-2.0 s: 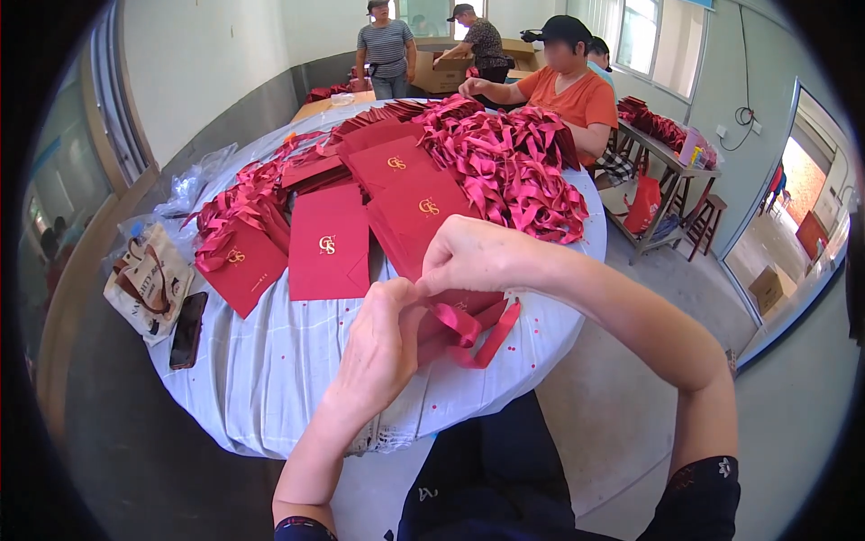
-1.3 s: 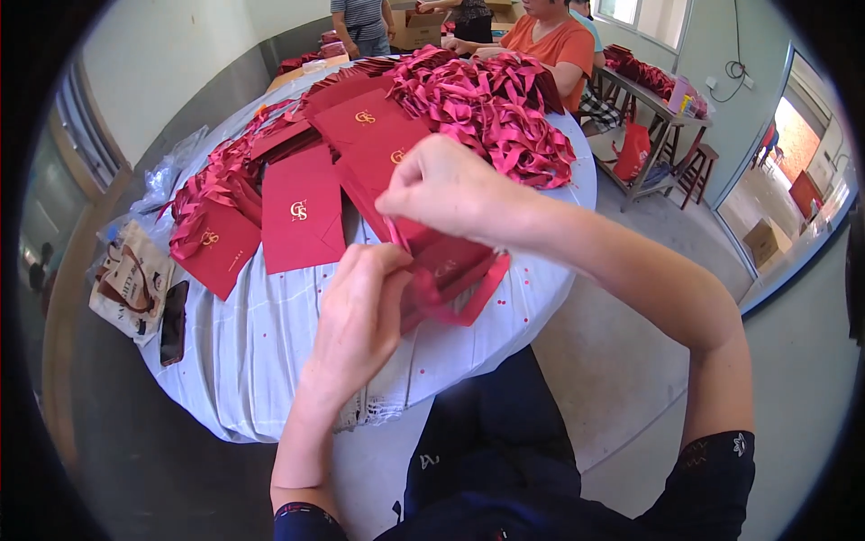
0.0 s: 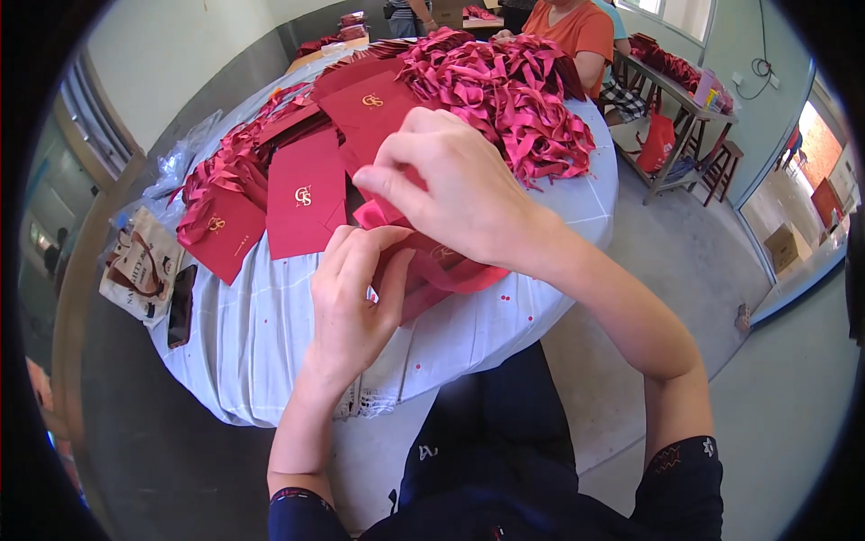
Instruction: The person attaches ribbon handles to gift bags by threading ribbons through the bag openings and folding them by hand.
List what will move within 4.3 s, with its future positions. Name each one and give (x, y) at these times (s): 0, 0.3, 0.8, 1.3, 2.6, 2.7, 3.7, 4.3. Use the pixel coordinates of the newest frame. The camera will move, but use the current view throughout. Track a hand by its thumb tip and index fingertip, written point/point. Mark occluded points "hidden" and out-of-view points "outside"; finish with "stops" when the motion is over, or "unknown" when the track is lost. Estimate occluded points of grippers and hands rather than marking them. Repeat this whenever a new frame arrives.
red paper gift bag with gold logo: (426, 273) (426, 272) (418, 265) (441, 258) (449, 256) (443, 261) (445, 271) (457, 269)
pink satin ribbon: (446, 280) (444, 282) (428, 274) (450, 284) (459, 307) (447, 304) (471, 239) (480, 235)
left hand: (396, 253)/(400, 235) (393, 254)/(397, 238) (383, 245)/(385, 231) (384, 238)/(387, 224) (441, 217)/(446, 201) (438, 221)/(447, 203) (444, 234)/(453, 217) (455, 241)/(466, 219)
right hand: (364, 173)/(391, 162) (365, 223)/(386, 226) (406, 209)/(430, 194) (483, 308)/(482, 302) (516, 245)/(497, 252) (484, 245)/(471, 255) (469, 244)/(469, 260) (475, 242)/(474, 257)

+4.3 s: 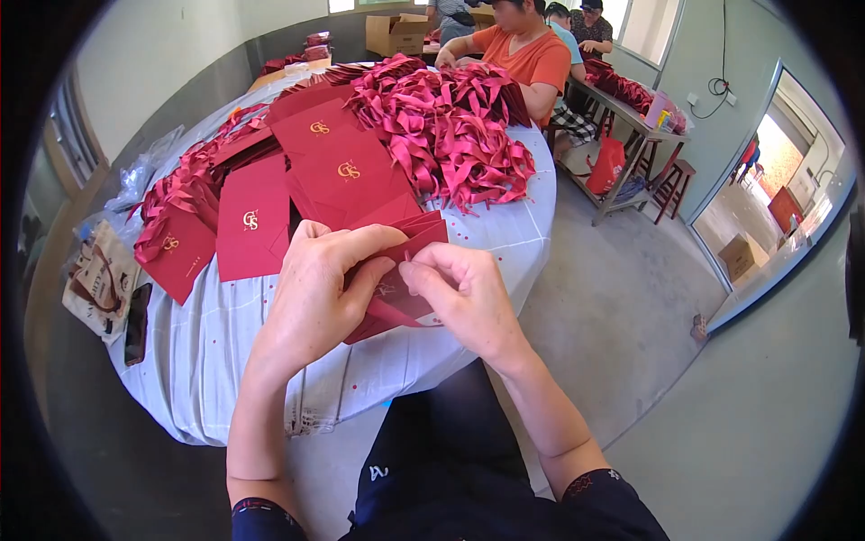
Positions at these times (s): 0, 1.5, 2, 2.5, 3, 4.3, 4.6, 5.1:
red paper gift bag with gold logo: (387, 292) (402, 289) (410, 288) (415, 280) (414, 276) (391, 340) (377, 352) (381, 358)
pink satin ribbon: (409, 260) (449, 299) (450, 307) (417, 227) (435, 207) (394, 271) (362, 290) (365, 297)
left hand: (384, 266)/(395, 245) (392, 268)/(392, 253) (398, 273)/(399, 259) (391, 277)/(399, 266) (407, 271)/(400, 266) (324, 272)/(343, 305) (336, 275)/(344, 288) (339, 284)/(339, 294)
right hand: (404, 267)/(404, 281) (411, 241)/(416, 237) (409, 246)/(414, 247) (410, 138)/(409, 155) (428, 209)/(402, 212) (384, 235)/(388, 253) (383, 258)/(379, 268) (386, 266)/(389, 278)

